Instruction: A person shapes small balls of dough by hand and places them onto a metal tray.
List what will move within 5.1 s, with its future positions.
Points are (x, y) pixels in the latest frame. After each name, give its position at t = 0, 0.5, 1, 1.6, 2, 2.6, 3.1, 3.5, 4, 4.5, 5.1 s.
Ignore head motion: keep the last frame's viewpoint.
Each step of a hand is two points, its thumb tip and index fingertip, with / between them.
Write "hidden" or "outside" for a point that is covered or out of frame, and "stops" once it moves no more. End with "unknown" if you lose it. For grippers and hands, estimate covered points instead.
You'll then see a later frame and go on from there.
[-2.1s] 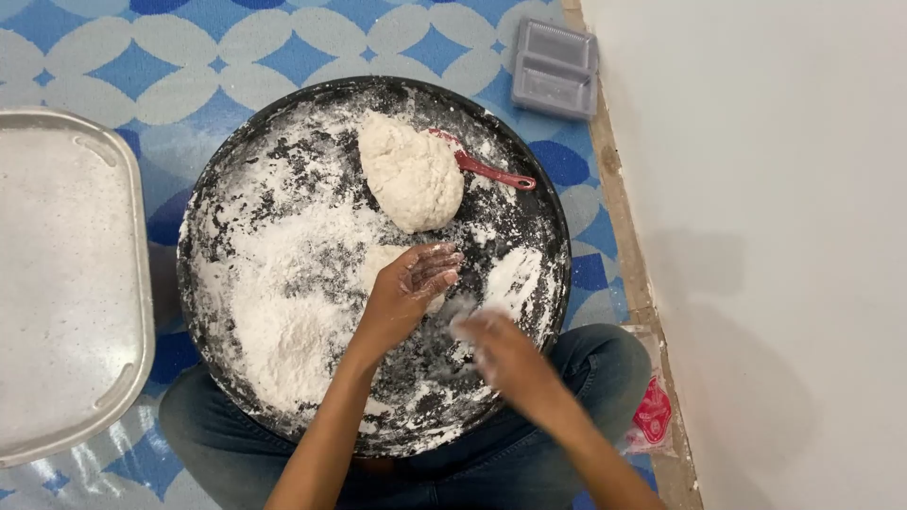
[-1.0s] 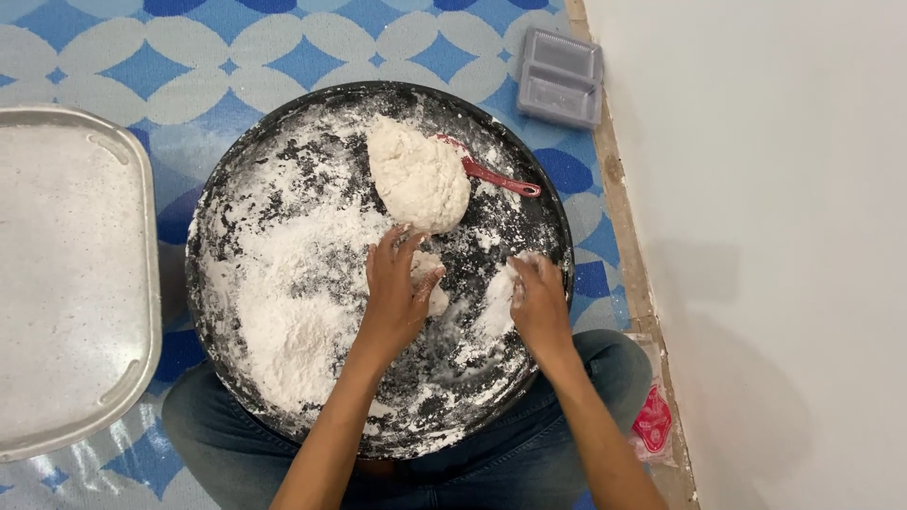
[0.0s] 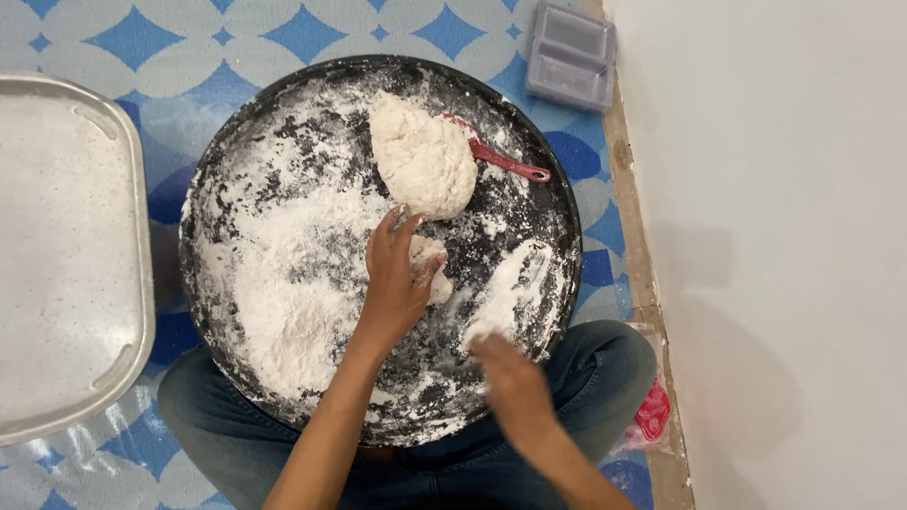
small white dough ball: (479, 340) (441, 337) (445, 375) (491, 345) (496, 323) (479, 323) (480, 330) (475, 338) (445, 342) (422, 351) (440, 355)
left hand: (434, 266)/(420, 217) (432, 273)/(416, 215) (415, 260)/(387, 213) (440, 367)/(483, 341) (484, 333)/(485, 311) (499, 356)/(470, 302) (462, 335)/(472, 316) (477, 351)/(452, 286) (442, 351)/(448, 331) (440, 354)/(435, 342) (436, 371)/(403, 308)
right hand: (489, 361)/(471, 347) (480, 359)/(436, 348) (464, 395)/(443, 380) (510, 361)/(491, 335) (509, 354)/(514, 297) (476, 327)/(485, 277) (484, 336)/(498, 282) (493, 358)/(495, 304) (466, 373)/(461, 352) (457, 362)/(459, 349) (458, 278)/(462, 266)

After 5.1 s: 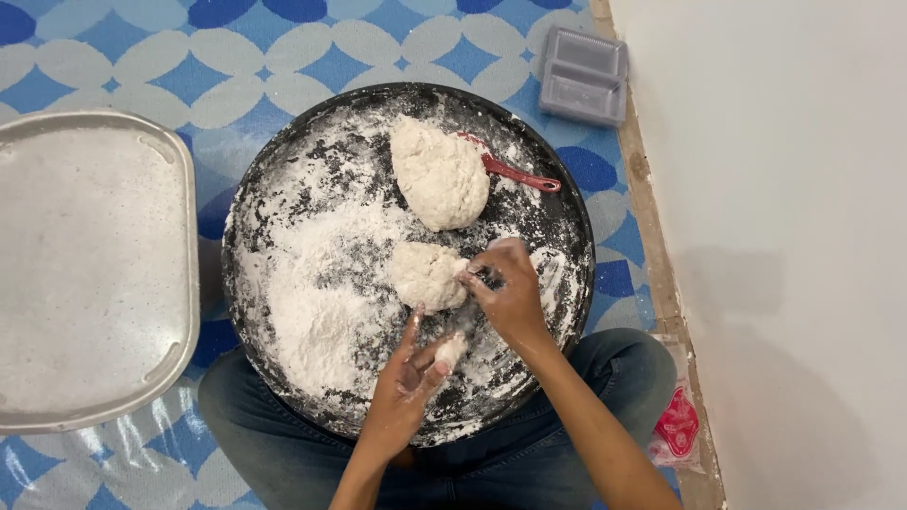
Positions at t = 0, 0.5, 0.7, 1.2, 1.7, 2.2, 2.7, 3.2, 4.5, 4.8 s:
small white dough ball: (451, 351) (437, 346) (432, 348) (436, 350) (508, 313) (547, 292) (530, 317) (515, 341) (518, 352) hidden
left hand: (446, 366)/(417, 308) (431, 355)/(426, 321) (423, 353)/(430, 330) (418, 348)/(437, 332) (435, 358)/(399, 292) (496, 351)/(510, 320) (536, 355)/(540, 337) (507, 373)/(509, 334) (524, 358)/(524, 334) (497, 350)/(531, 332)
right hand: (469, 281)/(473, 270) (447, 318)/(433, 269) (470, 345)/(453, 260) (472, 287)/(482, 231) (516, 322)/(512, 297) (599, 288)/(594, 264) (569, 268)/(573, 242) stops

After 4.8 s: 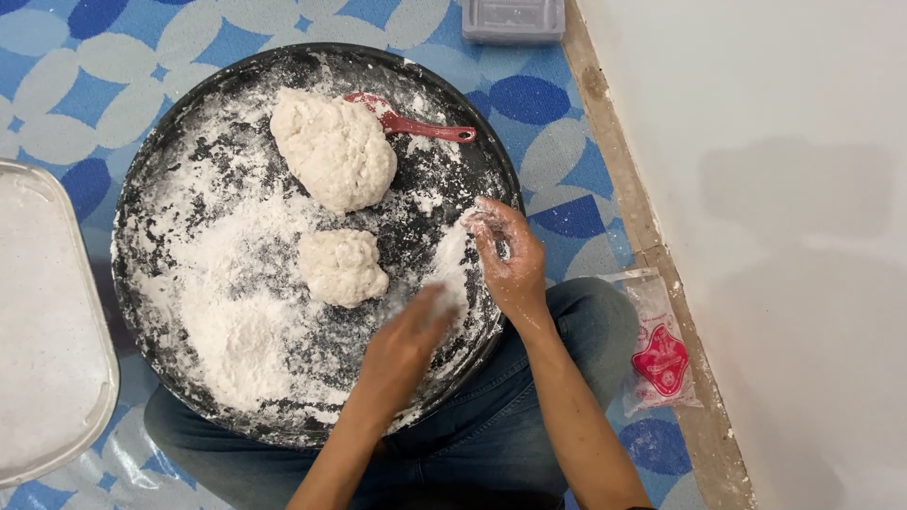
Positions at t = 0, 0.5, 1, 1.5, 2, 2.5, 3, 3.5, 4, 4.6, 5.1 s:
small white dough ball: hidden hidden hidden hidden (433, 281) (407, 295) (370, 316) (399, 298) (364, 295) (363, 309) (379, 306)
left hand: (427, 329)/(457, 305) (462, 320)/(448, 261) (454, 334)/(450, 290) (437, 296)/(440, 271) (440, 301)/(440, 271) (412, 290)/(402, 266) (357, 317)/(331, 267) (392, 334)/(374, 279) (346, 302)/(327, 258) (373, 306)/(375, 282) (286, 324)/(351, 268)
right hand: (482, 227)/(482, 199) (480, 224)/(480, 197) (482, 224)/(484, 195) (483, 223)/(487, 195) (486, 228)/(488, 204) (419, 316)/(402, 251) (398, 356)/(368, 295) (401, 306)/(398, 286) (397, 308)/(402, 247) (406, 284)/(399, 225) (384, 329)/(363, 281)

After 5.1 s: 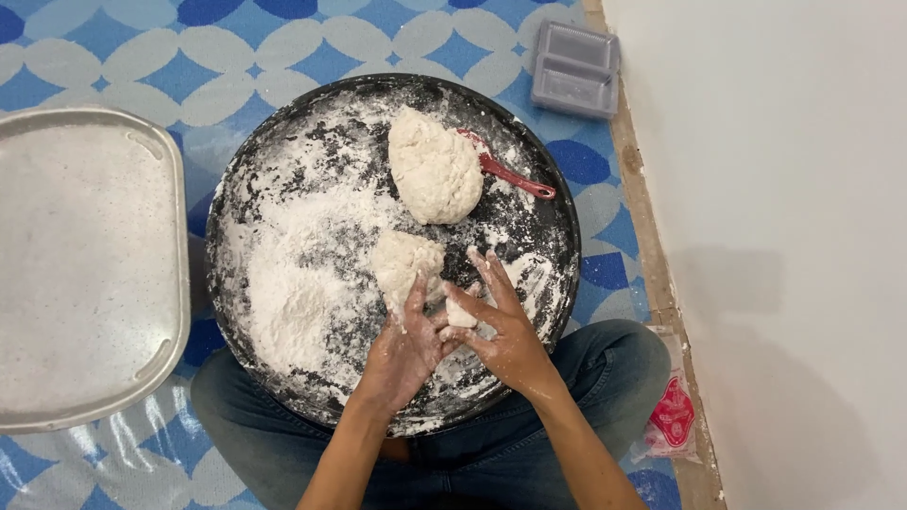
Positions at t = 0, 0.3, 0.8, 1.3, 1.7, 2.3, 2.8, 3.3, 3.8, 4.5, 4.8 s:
small white dough ball: (461, 310) (464, 316) (449, 305) (460, 315) (502, 291) (451, 383) (444, 375) (374, 388) (373, 384) (366, 366) (332, 296)
left hand: (388, 299)/(430, 272) (457, 319)/(449, 283) (460, 326)/(441, 294) (423, 314)/(450, 288) (406, 320)/(431, 282) (414, 321)/(411, 292) (410, 328)/(408, 304) (338, 312)/(333, 284) (302, 303)/(282, 280) (323, 286)/(318, 260) (293, 267)/(287, 242)
right hand: (448, 334)/(443, 286) (462, 322)/(454, 303) (453, 358)/(459, 278) (467, 326)/(474, 250) (510, 306)/(498, 280) (468, 394)/(446, 373) (460, 390)/(434, 371) (387, 403)/(361, 390) (395, 409)/(367, 388) (401, 375)/(353, 360) (358, 339)/(327, 296)

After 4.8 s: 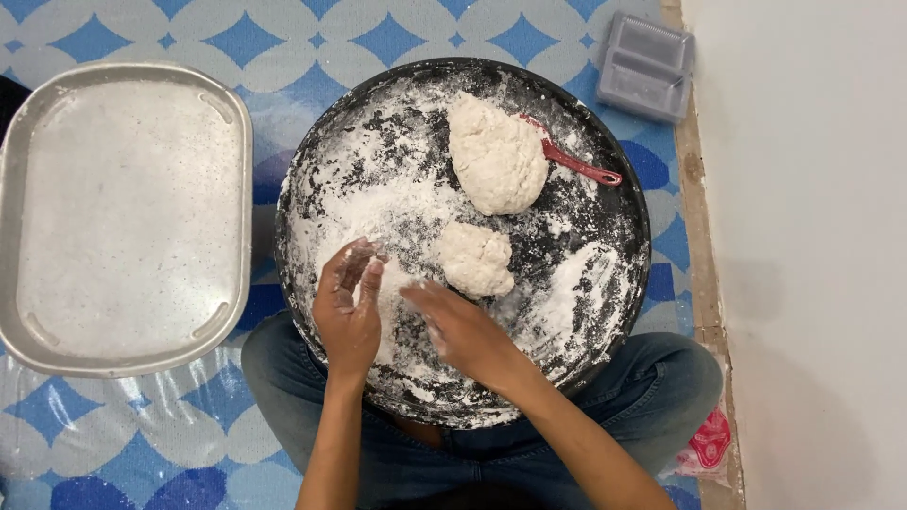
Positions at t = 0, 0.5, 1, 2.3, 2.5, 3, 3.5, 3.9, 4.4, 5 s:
small white dough ball: (407, 295) (404, 299) (399, 297) (399, 291) (403, 292) (408, 285) (454, 289) (485, 300) (480, 304) (475, 296)
left hand: (375, 267)/(366, 242) (365, 265)/(350, 243) (366, 265)/(350, 243) (363, 265)/(351, 246) (365, 267)/(353, 247) (371, 269)/(360, 248) (461, 288)/(452, 268) (505, 313)/(496, 284) (473, 307)/(479, 276) (480, 305)/(467, 284)
right hand: (435, 337)/(401, 294) (434, 326)/(400, 295) (425, 321)/(392, 281) (414, 306)/(404, 281) (406, 282)/(406, 286) (428, 318)/(398, 281) (473, 316)/(473, 279) (482, 312)/(501, 275) (496, 321)/(495, 282) (502, 306)/(496, 289)

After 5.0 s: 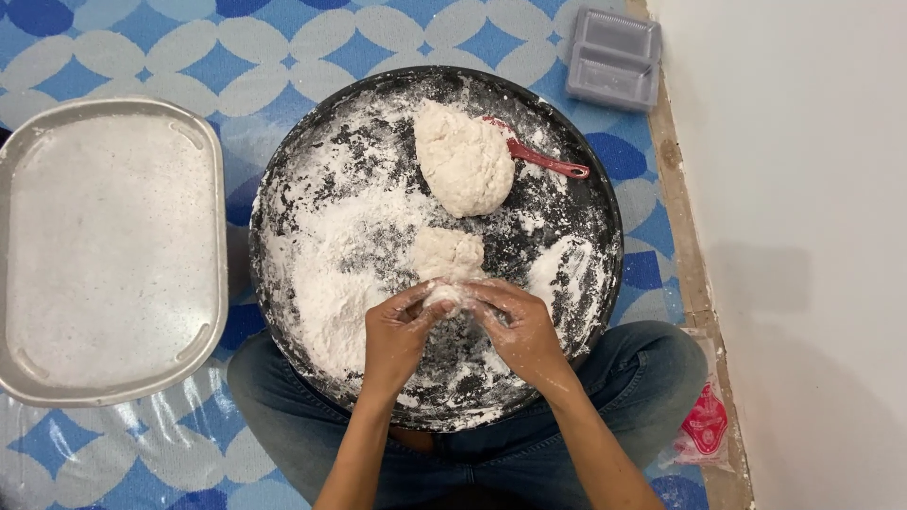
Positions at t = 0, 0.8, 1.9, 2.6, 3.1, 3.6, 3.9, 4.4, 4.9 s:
small white dough ball: (445, 297) (416, 297) (442, 314) (456, 324) (448, 328) (446, 336) (448, 328) (477, 324) (471, 359)
left hand: (450, 306)/(438, 286) (406, 297)/(404, 280) (430, 317)/(430, 295) (441, 317)/(469, 311) (432, 299)/(455, 283) (410, 324)/(440, 273) (396, 335)/(424, 271) (414, 302)/(430, 284) (411, 327)/(406, 315)
right hand: (471, 306)/(463, 289) (531, 280)/(532, 265) (460, 327)/(464, 274) (452, 335)/(459, 263) (451, 338)/(492, 244) (457, 353)/(447, 318) (441, 367)/(452, 279) (468, 346)/(475, 307) (510, 327)/(504, 290)

